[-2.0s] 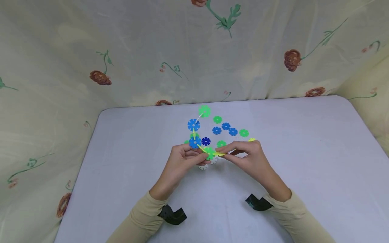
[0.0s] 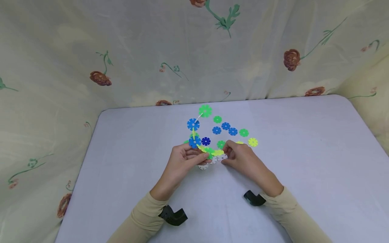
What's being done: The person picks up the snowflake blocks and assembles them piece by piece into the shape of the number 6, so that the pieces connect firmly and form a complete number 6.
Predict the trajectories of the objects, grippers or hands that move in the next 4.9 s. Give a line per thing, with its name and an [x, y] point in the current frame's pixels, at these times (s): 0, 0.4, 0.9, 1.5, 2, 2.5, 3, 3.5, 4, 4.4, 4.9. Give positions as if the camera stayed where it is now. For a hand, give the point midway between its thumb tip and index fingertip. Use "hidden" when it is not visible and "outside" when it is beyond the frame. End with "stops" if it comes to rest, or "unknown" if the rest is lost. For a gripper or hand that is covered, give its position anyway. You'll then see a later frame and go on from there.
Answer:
curved chain of linked snowflake blocks: [194, 142] [191, 139] [191, 139] [191, 140] [190, 139] [191, 137] [192, 134] [186, 136] [180, 128] stops
yellow snowflake block: [218, 153] [215, 148] [214, 149] [214, 149] [213, 150] [211, 151] [211, 151] [205, 153] [200, 147] stops
white snowflake block: [222, 157] [227, 142] [225, 145] [223, 147] [222, 148] [221, 150] [219, 151] [214, 153] [207, 147] stops
white snowflake block: [213, 160] [213, 160] [213, 160] [213, 160] [213, 160] [213, 160] [213, 160] [213, 160] [213, 160] [212, 160] [222, 141]
right hand: [225, 155] [231, 140] [230, 142] [228, 143] [227, 146] [226, 148] [222, 149] [216, 151] [215, 158] [214, 159] [225, 142]

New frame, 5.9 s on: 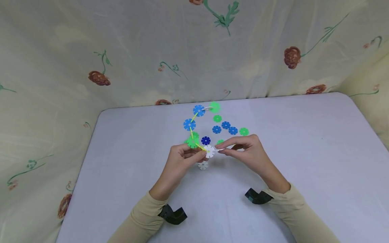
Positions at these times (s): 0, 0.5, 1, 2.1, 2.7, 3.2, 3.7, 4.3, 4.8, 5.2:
curved chain of linked snowflake blocks: [190, 125] [191, 124] [191, 122] [188, 120] [187, 121] [186, 121] [186, 124] [188, 120] [185, 117] [176, 120]
yellow snowflake block: [201, 147] [199, 147] [199, 146] [198, 145] [198, 144] [197, 144] [198, 146] [196, 144] [193, 142] [184, 144]
white snowflake block: [209, 151] [207, 153] [207, 151] [206, 149] [205, 148] [204, 148] [206, 150] [203, 148] [200, 146] [191, 149]
white snowflake block: [221, 150] [214, 152] [214, 151] [214, 148] [213, 147] [213, 147] [214, 148] [211, 149] [208, 146] [200, 150]
yellow snowflake block: hidden hidden hidden [241, 144] [225, 144] [224, 144] [223, 145] [220, 147] [217, 146] [209, 149]
left hand: [210, 150] [209, 152] [209, 150] [207, 147] [206, 147] [207, 147] [209, 148] [207, 148] [205, 144] [205, 145]
right hand: [222, 148] [220, 151] [219, 150] [240, 144] [230, 141] [228, 142] [227, 144] [225, 146] [222, 145] [215, 148]

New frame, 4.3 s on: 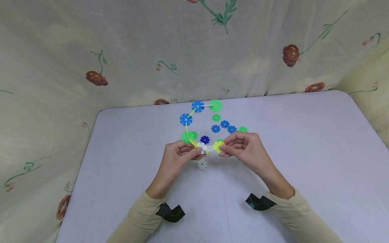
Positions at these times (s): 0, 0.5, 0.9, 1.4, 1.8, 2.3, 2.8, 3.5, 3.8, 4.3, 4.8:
curved chain of linked snowflake blocks: [186, 119] [184, 116] [175, 120] [173, 121] [175, 118] [177, 122] [183, 111] [190, 113] [189, 112] [172, 106] [170, 106]
yellow snowflake block: [194, 144] [192, 141] [183, 143] [181, 145] [181, 144] [182, 145] [181, 136] [185, 137] [184, 136] [172, 132] [171, 132]
white snowflake block: [202, 148] [198, 145] [190, 149] [187, 150] [187, 149] [188, 149] [186, 144] [187, 146] [187, 145] [177, 139] [176, 139]
white snowflake block: [210, 148] [206, 146] [198, 149] [196, 150] [197, 150] [198, 151] [194, 147] [196, 150] [195, 149] [186, 142] [186, 142]
yellow snowflake block: [219, 146] [216, 145] [208, 149] [206, 149] [206, 149] [207, 149] [203, 150] [204, 153] [204, 152] [195, 143] [194, 142]
green snowflake block: [220, 140] [220, 140] [220, 140] [220, 140] [220, 143] [220, 146] [215, 145] [212, 153] [212, 152] [203, 140] [202, 139]
left hand: [206, 147] [203, 144] [204, 144] [205, 146] [205, 148] [206, 149] [206, 147] [207, 151] [207, 150] [199, 142] [198, 141]
right hand: [224, 146] [221, 145] [214, 148] [221, 146] [222, 143] [222, 144] [221, 144] [217, 150] [216, 149] [208, 151] [200, 150]

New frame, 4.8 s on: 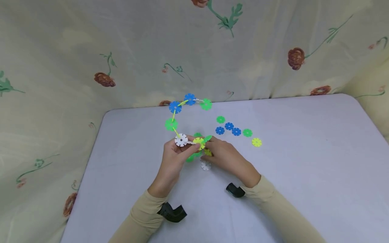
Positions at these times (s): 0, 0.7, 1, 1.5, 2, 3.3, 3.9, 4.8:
curved chain of linked snowflake blocks: [176, 107] [176, 109] [176, 109] [182, 109] [181, 110] [199, 109] [200, 104] [201, 100]
yellow snowflake block: [176, 132] [177, 134] [178, 134] [181, 134] [181, 135] [187, 129] [183, 122] [179, 118]
white snowflake block: [181, 140] [183, 141] [183, 141] [186, 142] [185, 143] [187, 138] [181, 131] [175, 126]
white snowflake block: [190, 142] [191, 143] [192, 143] [194, 145] [194, 146] [194, 144] [187, 137] [180, 134]
yellow snowflake block: [199, 143] [201, 144] [201, 145] [203, 147] [202, 147] [201, 148] [192, 142] [185, 141]
green snowflake block: [207, 140] [208, 140] [209, 141] [211, 143] [210, 144] [210, 148] [201, 145] [195, 142]
green snowflake block: [198, 154] [200, 156] [223, 134] [221, 137] [218, 139] [220, 146] [210, 146] [205, 143]
right hand: [204, 152] [205, 150] [225, 132] [224, 133] [221, 136] [228, 128] [228, 129] [218, 136]

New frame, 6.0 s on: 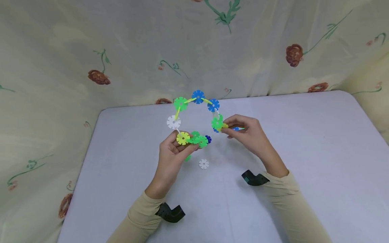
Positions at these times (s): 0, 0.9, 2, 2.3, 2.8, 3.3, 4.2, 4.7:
curved chain of linked snowflake blocks: [198, 97] [203, 99] [205, 103] [203, 100] [196, 97] stops
yellow snowflake block: [224, 126] [213, 142] [209, 145] [209, 143] [207, 139] stops
dark blue snowflake block: [208, 139] [208, 139] [208, 139] [208, 139] [208, 139] [209, 141] [229, 123] [217, 132]
right hand: [224, 129] [218, 141] [213, 144] [213, 142] [218, 137] [210, 139] [231, 122] [221, 130]

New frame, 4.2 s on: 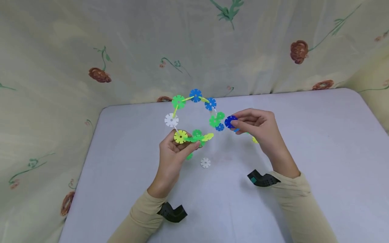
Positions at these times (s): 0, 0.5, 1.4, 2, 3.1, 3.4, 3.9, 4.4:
curved chain of linked snowflake blocks: [196, 95] [197, 96] [199, 98] [198, 96] [208, 97] [202, 100] [203, 102] [201, 108]
yellow snowflake block: [175, 111] [176, 111] [178, 113] [177, 111] [181, 104] [176, 108] stops
white snowflake block: [171, 120] [172, 120] [173, 121] [172, 119] [174, 111] [171, 116] stops
white snowflake block: [176, 129] [176, 129] [178, 130] [176, 128] [175, 120] [171, 125] stops
yellow snowflake block: [181, 136] [181, 137] [182, 138] [180, 136] [177, 129] [173, 134] stops
green snowflake block: [191, 140] [191, 140] [191, 141] [190, 140] [183, 135] [180, 140] stops
green snowflake block: [200, 141] [200, 141] [200, 142] [198, 141] [191, 141] [187, 146] stops
yellow snowflake block: [208, 137] [208, 138] [208, 140] [206, 140] [199, 141] [197, 145] stops
dark blue snowflake block: [231, 122] [219, 132] [217, 135] [215, 137] [209, 140] [206, 143] stops
right hand: [233, 121] [223, 129] [221, 134] [220, 135] [218, 134] [216, 136] [217, 135] [212, 153]

